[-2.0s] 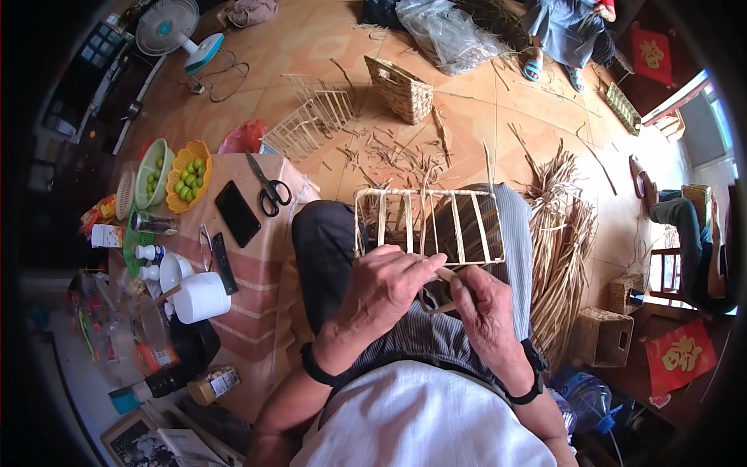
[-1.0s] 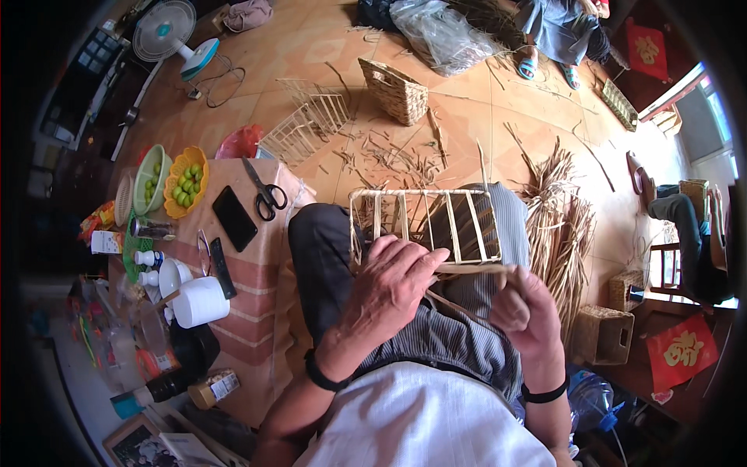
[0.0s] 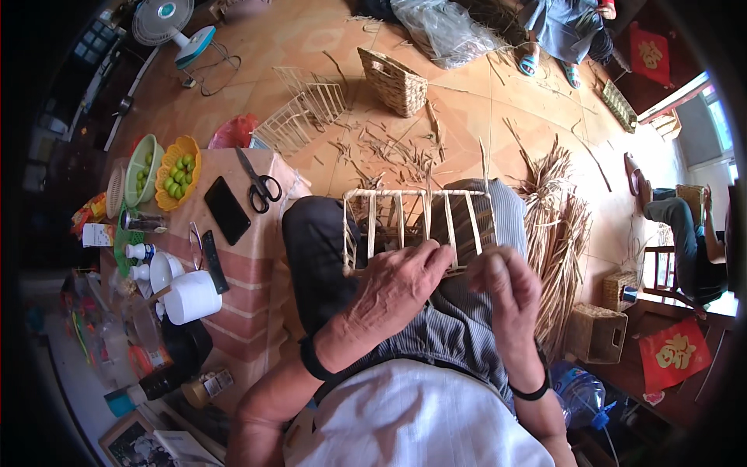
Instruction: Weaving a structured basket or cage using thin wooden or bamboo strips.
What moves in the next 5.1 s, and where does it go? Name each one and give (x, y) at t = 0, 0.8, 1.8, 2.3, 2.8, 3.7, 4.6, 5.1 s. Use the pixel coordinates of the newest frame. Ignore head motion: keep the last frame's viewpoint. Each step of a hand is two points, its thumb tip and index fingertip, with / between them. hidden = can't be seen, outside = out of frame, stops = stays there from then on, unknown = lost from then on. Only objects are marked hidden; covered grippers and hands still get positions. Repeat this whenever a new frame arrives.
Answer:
rectangular basket frame: (419, 231) (411, 223) (415, 225) (410, 224) (416, 224) (415, 229) (393, 222) (413, 224)
flat straw weaving strip: (455, 269) (430, 246) (489, 195) (440, 223) (431, 219) (469, 262) (443, 269) (430, 273)
left hand: (438, 271)/(442, 259) (431, 258)/(435, 232) (429, 268)/(445, 252) (430, 260)/(442, 246) (428, 261)/(452, 231) (432, 262)/(435, 257) (415, 256)/(418, 237) (435, 263)/(447, 239)
right hand: (489, 260)/(474, 270) (426, 288)/(435, 280) (543, 171)/(519, 163) (483, 228)/(466, 226) (431, 282)/(449, 265) (496, 264)/(479, 266) (445, 210)/(418, 241) (417, 291)/(434, 270)

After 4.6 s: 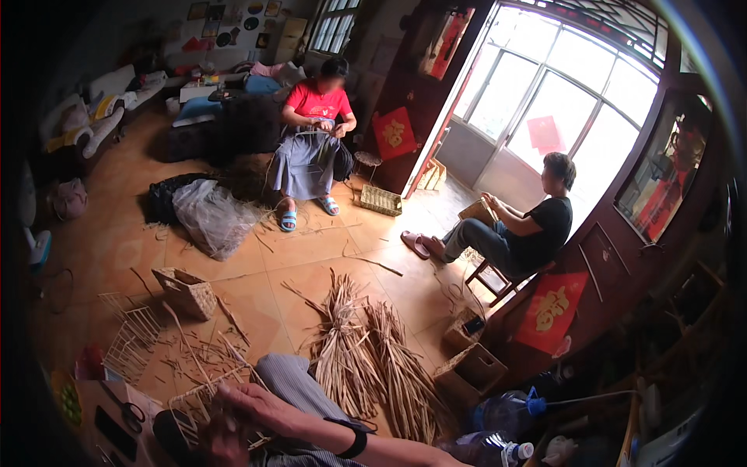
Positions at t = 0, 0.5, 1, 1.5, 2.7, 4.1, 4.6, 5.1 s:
flat straw weaving strip: (260, 427) (255, 433) (268, 427) (259, 386) (268, 431) (263, 407) (277, 425) (249, 396)
left hand: (244, 427)/(237, 414) (250, 426)/(246, 408) (247, 426)/(251, 415) (259, 429)/(250, 410) (253, 429)/(252, 416) (261, 424)/(262, 417) (263, 420)/(259, 411) (259, 423)/(257, 412)
right hand: (223, 394)/(224, 417) (260, 448)/(261, 430) (277, 428)/(287, 442) (275, 333)/(269, 344) (272, 443)/(277, 438) (282, 434)/(276, 420) (278, 433)/(287, 439) (245, 383)/(261, 387)

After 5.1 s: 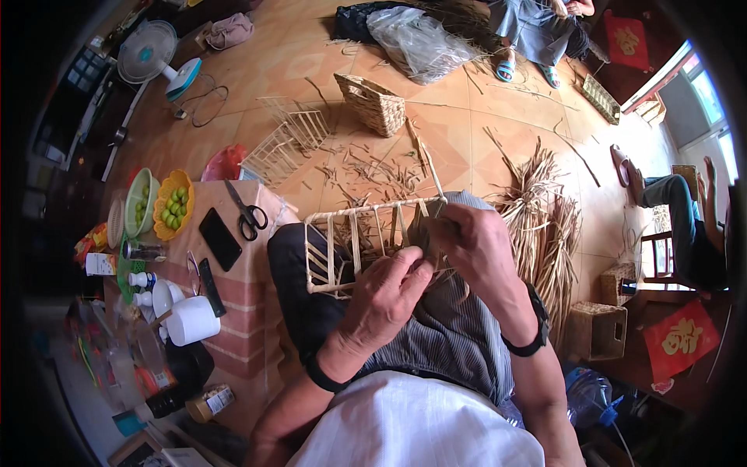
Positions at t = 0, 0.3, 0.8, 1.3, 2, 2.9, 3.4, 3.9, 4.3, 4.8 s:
flat straw weaving strip: (427, 239) (436, 248) (437, 278) (443, 279) (466, 262) (441, 290) (449, 295) (452, 239) (445, 283) (480, 273)
left hand: (420, 278)/(428, 265) (422, 278)/(426, 268) (430, 277)/(432, 256) (428, 277)/(429, 271) (432, 281)/(436, 266) (435, 277)/(433, 274) (427, 275)/(434, 268) (429, 284)/(438, 263) (440, 280)/(434, 276) (441, 288)/(461, 259)
right hand: (433, 222)/(449, 234) (459, 220)/(453, 221) (428, 296)/(440, 288) (443, 291)/(446, 297) (484, 249)/(489, 261) (434, 303)/(450, 289) (455, 312)/(452, 324) (474, 209)/(446, 226) (441, 296)/(453, 286) (498, 264)/(488, 285)

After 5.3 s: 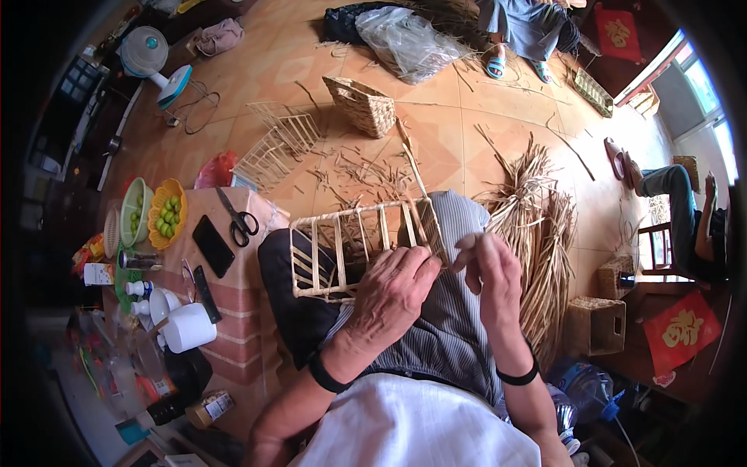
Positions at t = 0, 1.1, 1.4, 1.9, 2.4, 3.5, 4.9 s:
flat straw weaving strip: (420, 231) (444, 248) (441, 233) (450, 280) (454, 278) (438, 232) (444, 275)
right hand: (487, 235)/(460, 245) (466, 222)/(454, 219) (436, 293)/(450, 276) (455, 288)/(459, 278) (457, 285)/(456, 285) (445, 233)/(456, 228) (441, 286)/(443, 290)

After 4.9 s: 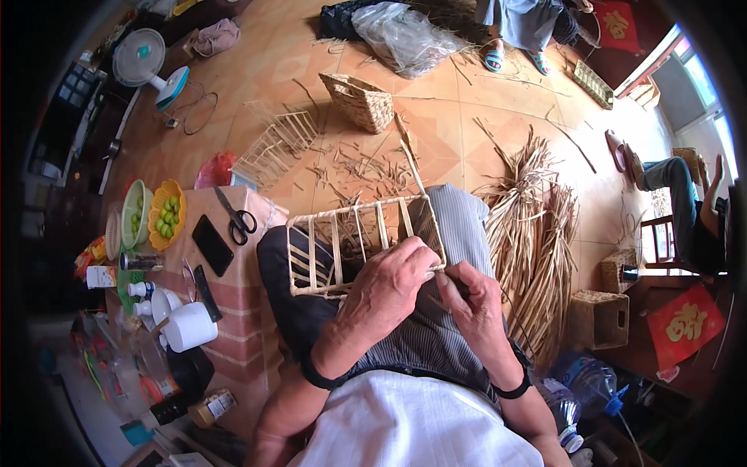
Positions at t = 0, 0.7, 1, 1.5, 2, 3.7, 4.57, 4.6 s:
flat straw weaving strip: (441, 270) (450, 312) (463, 295) (441, 270) (442, 262) (452, 271) (485, 283) (483, 284)
left hand: (424, 275)/(430, 262) (432, 277)/(430, 264) (438, 276)/(429, 266) (429, 276)/(429, 259) (425, 272)/(425, 266) (439, 274)/(431, 280) (277, 225)/(283, 222) (276, 224)/(286, 222)
right hand: (439, 281)/(442, 285) (456, 352)/(461, 347) (490, 306)/(484, 304) (445, 275)/(448, 269) (442, 275)/(441, 269) (462, 263)/(469, 282) (458, 237)/(454, 242) (445, 235)/(441, 241)

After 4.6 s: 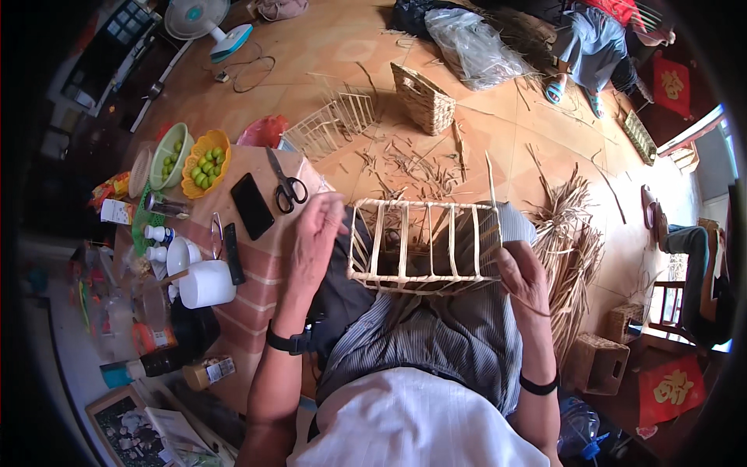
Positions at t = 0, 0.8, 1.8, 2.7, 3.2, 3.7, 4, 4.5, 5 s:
rectangular basket frame: (425, 246) (427, 283) (381, 290) (362, 293) (342, 301) (335, 300) (327, 298) (338, 295) (333, 296)
flat straw weaving strip: (524, 304) (503, 377) (444, 392) (423, 411) (399, 428) (386, 426) (375, 428) (389, 423) (384, 426)
left hand: (338, 200)/(345, 200) (360, 260)/(359, 258) (296, 231)/(305, 233) (298, 237)/(301, 237) (279, 241)/(280, 236) (271, 234)/(274, 233) (262, 233)/(265, 232) (275, 232)/(277, 229) (272, 233)/(274, 231)
right hand: (502, 250)/(495, 255) (493, 313)/(500, 317) (535, 325)/(532, 329) (489, 314)/(488, 314) (486, 305)/(492, 294) (496, 300)/(498, 295) (501, 307)/(509, 300) (523, 309)/(520, 313) (509, 314)/(505, 321)

